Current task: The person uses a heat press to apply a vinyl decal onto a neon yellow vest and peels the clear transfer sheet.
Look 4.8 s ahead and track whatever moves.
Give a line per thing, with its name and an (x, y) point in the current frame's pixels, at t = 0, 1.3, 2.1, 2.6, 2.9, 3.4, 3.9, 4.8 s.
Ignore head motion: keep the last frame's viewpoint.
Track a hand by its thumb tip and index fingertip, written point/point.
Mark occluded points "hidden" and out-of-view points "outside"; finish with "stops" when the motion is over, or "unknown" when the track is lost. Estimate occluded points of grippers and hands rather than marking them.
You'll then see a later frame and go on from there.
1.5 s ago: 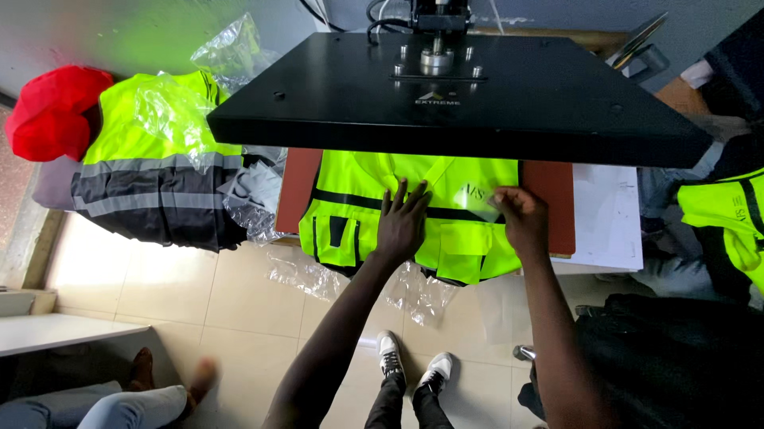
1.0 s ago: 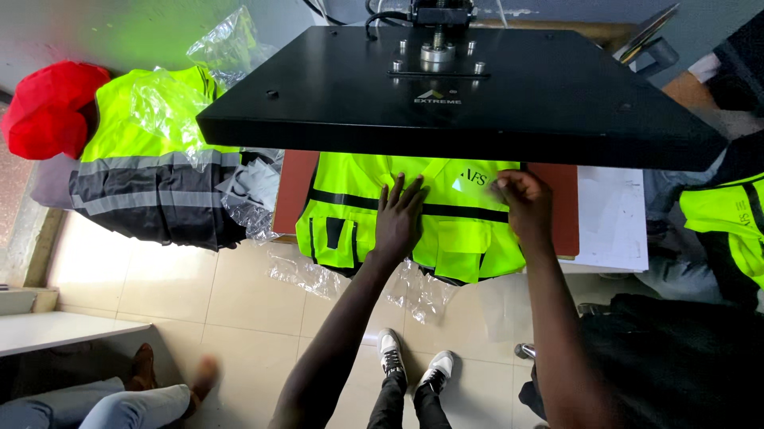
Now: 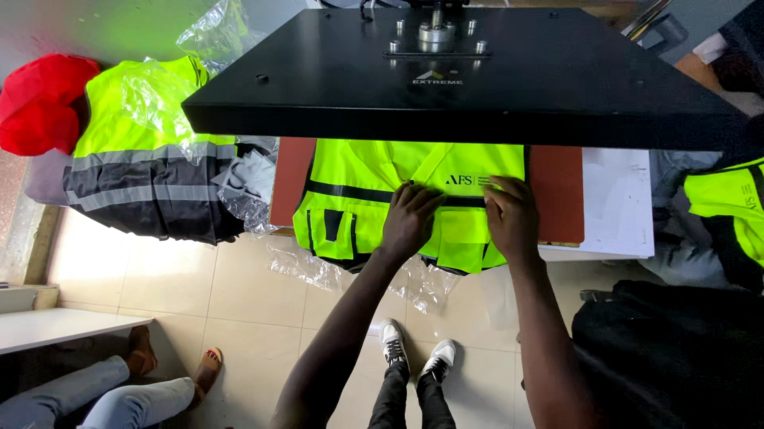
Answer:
right hand: (489, 195)/(482, 187) (494, 207)/(490, 202) (500, 209)/(495, 202) (502, 212)/(492, 204) (503, 215)/(493, 206) (505, 216)/(495, 205) (504, 215)/(495, 203) (510, 214)/(503, 198)

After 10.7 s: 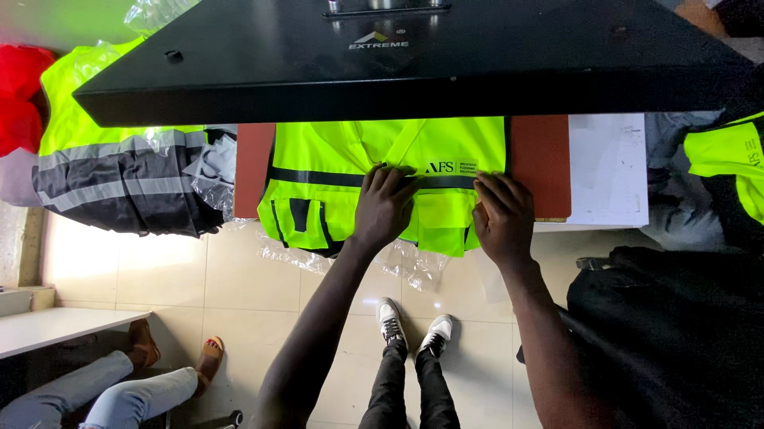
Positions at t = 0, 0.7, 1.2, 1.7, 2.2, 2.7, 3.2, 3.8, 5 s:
black heat press upper plate with lever handle: (395, 40) (395, 40) (395, 40) (395, 40) (395, 40) (395, 40) (395, 40) (395, 40) (413, 30)
left hand: (409, 195)/(421, 183) (409, 192)/(422, 180) (409, 192)/(420, 180) (408, 192)/(418, 179) (399, 189)/(410, 180) (393, 185)/(404, 175) (399, 202)/(411, 193) (413, 237)/(421, 223) unknown
right hand: (483, 197)/(473, 183) (484, 200)/(475, 184) (484, 199)/(476, 183) (487, 198)/(478, 184) (488, 198)/(481, 183) (489, 198)/(483, 185) (483, 202)/(476, 188) (426, 232)/(420, 222) unknown

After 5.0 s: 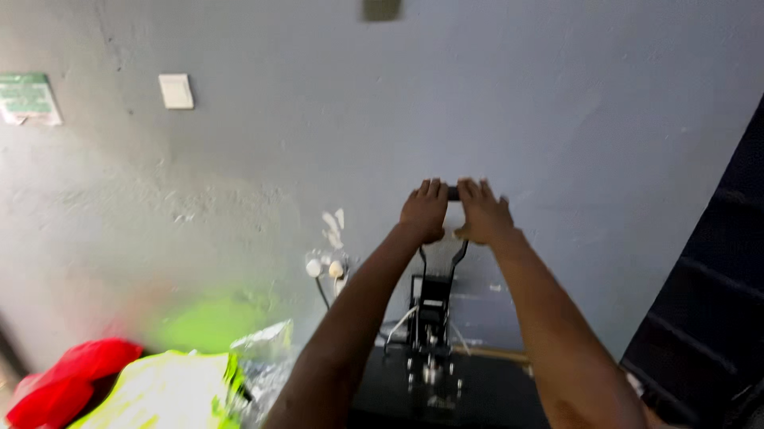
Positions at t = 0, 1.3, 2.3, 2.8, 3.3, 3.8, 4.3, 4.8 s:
black heat press upper plate with lever handle: (442, 393) outside stops
left hand: (440, 228)/(444, 187) outside outside outside outside outside outside outside
right hand: (456, 233)/(458, 181) outside outside outside outside outside outside outside

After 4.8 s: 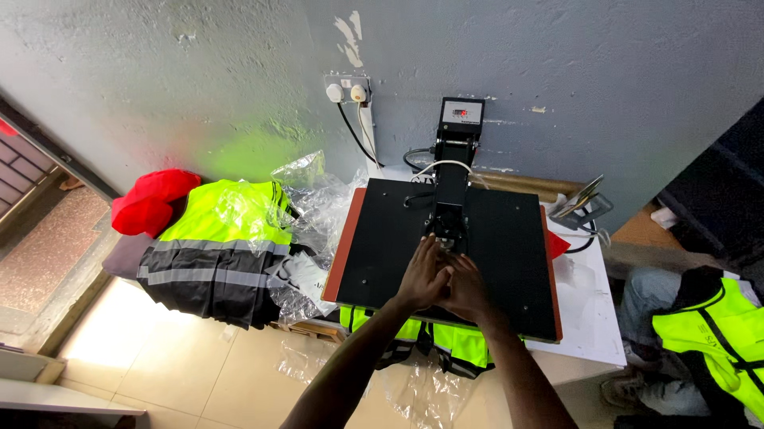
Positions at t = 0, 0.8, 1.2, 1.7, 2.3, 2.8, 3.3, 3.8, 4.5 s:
black heat press upper plate with lever handle: (449, 255) (452, 255) (448, 267) (449, 251) (463, 189) (462, 200) stops
left hand: (449, 268)/(442, 246) (452, 216)/(442, 241) (446, 224)/(434, 229) (465, 154)/(472, 172) outside (490, 24)/outside (490, 185)/(492, 174) (457, 301)/(462, 296) (458, 308)/(465, 299)
right hand: (424, 291)/(433, 267) (453, 215)/(457, 244) (455, 226)/(459, 246) (439, 188)/(463, 211) outside (493, 26)/outside (478, 196)/(504, 197) (482, 292)/(482, 296) (490, 292)/(489, 294)

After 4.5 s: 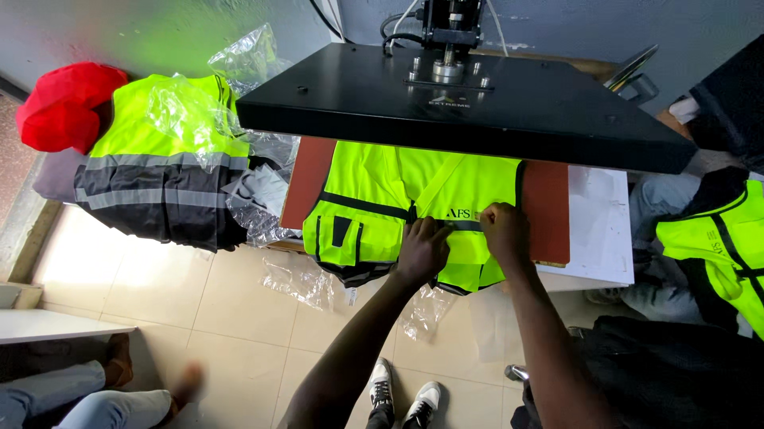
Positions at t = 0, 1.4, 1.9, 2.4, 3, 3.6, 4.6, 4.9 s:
clear transfer sheet for the logo decal: (466, 214) (456, 218) (459, 217) (466, 212) (482, 210) (486, 210) (570, 225) (587, 229)
left hand: (442, 240)/(451, 229) (428, 231)/(436, 226) (428, 233)/(434, 224) (434, 234)/(441, 230) (436, 233)/(444, 228) (454, 245)/(467, 230) (472, 254)/(480, 238) (522, 266)/(532, 253)
right hand: (483, 217)/(481, 220) (442, 230)/(451, 227) (448, 225)/(450, 225) (472, 213)/(470, 215) (498, 207)/(497, 205) (490, 218)/(488, 220) (573, 237)/(575, 233) (582, 243)/(577, 237)

